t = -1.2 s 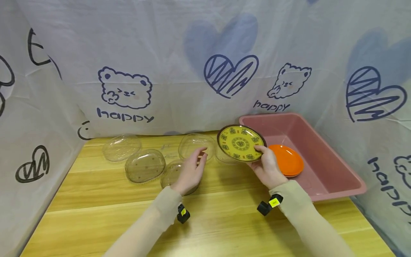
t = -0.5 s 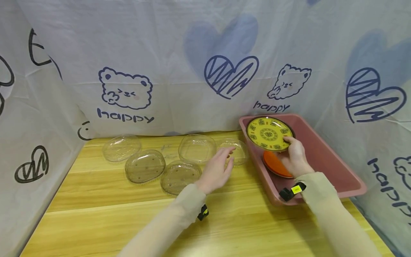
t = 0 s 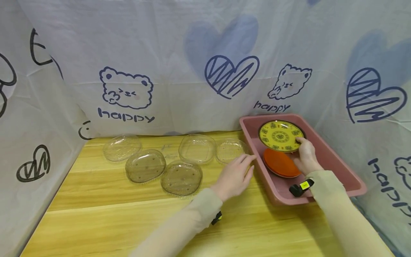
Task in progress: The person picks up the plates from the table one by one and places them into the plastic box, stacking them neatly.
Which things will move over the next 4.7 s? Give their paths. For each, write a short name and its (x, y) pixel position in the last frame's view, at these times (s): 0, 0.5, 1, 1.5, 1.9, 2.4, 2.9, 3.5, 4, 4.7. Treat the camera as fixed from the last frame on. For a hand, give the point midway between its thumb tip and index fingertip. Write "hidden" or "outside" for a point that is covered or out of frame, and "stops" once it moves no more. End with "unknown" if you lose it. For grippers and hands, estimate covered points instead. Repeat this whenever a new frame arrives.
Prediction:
yellow patterned plate: (281, 136) (285, 139) (286, 142) (290, 146) (289, 149) (287, 153) (287, 155) (287, 158) (286, 159) (283, 160)
left hand: (251, 159) (266, 172) (268, 178) stops
right hand: (289, 134) (291, 136) (292, 138) (295, 141) (293, 144) (291, 149) (290, 151) (294, 153) (294, 157) (290, 160)

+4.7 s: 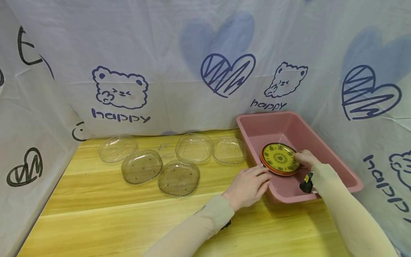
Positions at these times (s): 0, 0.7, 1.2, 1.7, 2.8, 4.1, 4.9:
left hand: (266, 177) (266, 177) (266, 176) (265, 176) (199, 143) (182, 147) (181, 148)

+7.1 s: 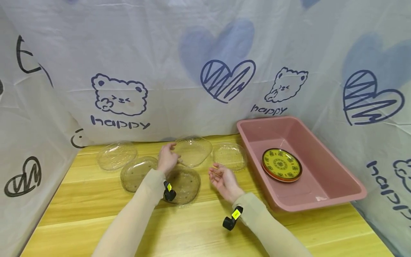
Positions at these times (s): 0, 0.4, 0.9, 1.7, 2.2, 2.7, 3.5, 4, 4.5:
clear gold-rimmed plate: (193, 151) (193, 151) (197, 150) (201, 167) (199, 181) (196, 188) (197, 189) (200, 189) (205, 181)
left hand: (178, 148) (178, 148) (180, 147) (184, 155) (185, 161) (184, 168) (185, 170) (187, 164) (186, 155)
right hand: (213, 166) (213, 166) (214, 165) (220, 161) (215, 162) (207, 171) (206, 179) (209, 177) (217, 169)

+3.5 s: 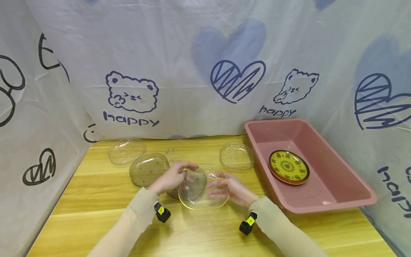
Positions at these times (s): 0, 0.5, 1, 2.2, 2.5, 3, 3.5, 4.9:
clear gold-rimmed plate: (204, 187) (206, 187) (212, 179) (254, 148) (268, 144) (286, 139) (291, 140) (292, 155)
left hand: (192, 168) (194, 162) (194, 153) (212, 146) (223, 150) (244, 158) (260, 168) (271, 180)
right hand: (212, 178) (215, 176) (223, 168) (264, 147) (277, 144) (293, 139) (297, 140) (296, 152)

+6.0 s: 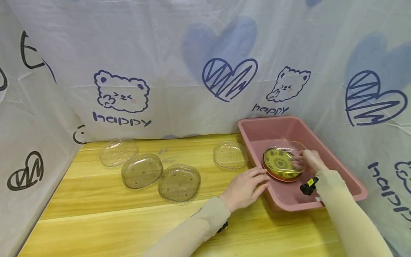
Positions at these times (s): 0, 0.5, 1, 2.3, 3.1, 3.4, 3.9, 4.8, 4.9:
left hand: (265, 178) (265, 178) (265, 178) (265, 178) (263, 176) (250, 173) (229, 170) (221, 171) (220, 172)
right hand: (294, 151) (297, 155) (297, 155) (295, 157) (301, 144) (295, 137) (273, 130) (245, 146) (242, 149)

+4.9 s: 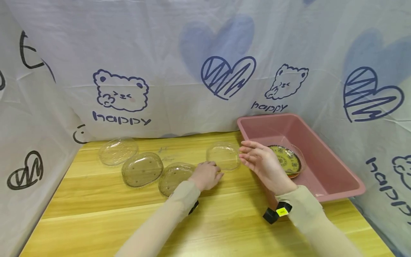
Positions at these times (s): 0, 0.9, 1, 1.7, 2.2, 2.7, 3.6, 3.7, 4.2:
clear ribbed plate: (223, 156) (209, 161) (207, 161) (201, 168) (201, 169) (201, 169) stops
smoky brown dotted plate: (177, 179) (172, 184) (171, 187) (174, 198) stops
left hand: (220, 170) (209, 176) (207, 177) (195, 159) (186, 154) stops
right hand: (241, 146) (226, 157) (224, 157) (220, 159) stops

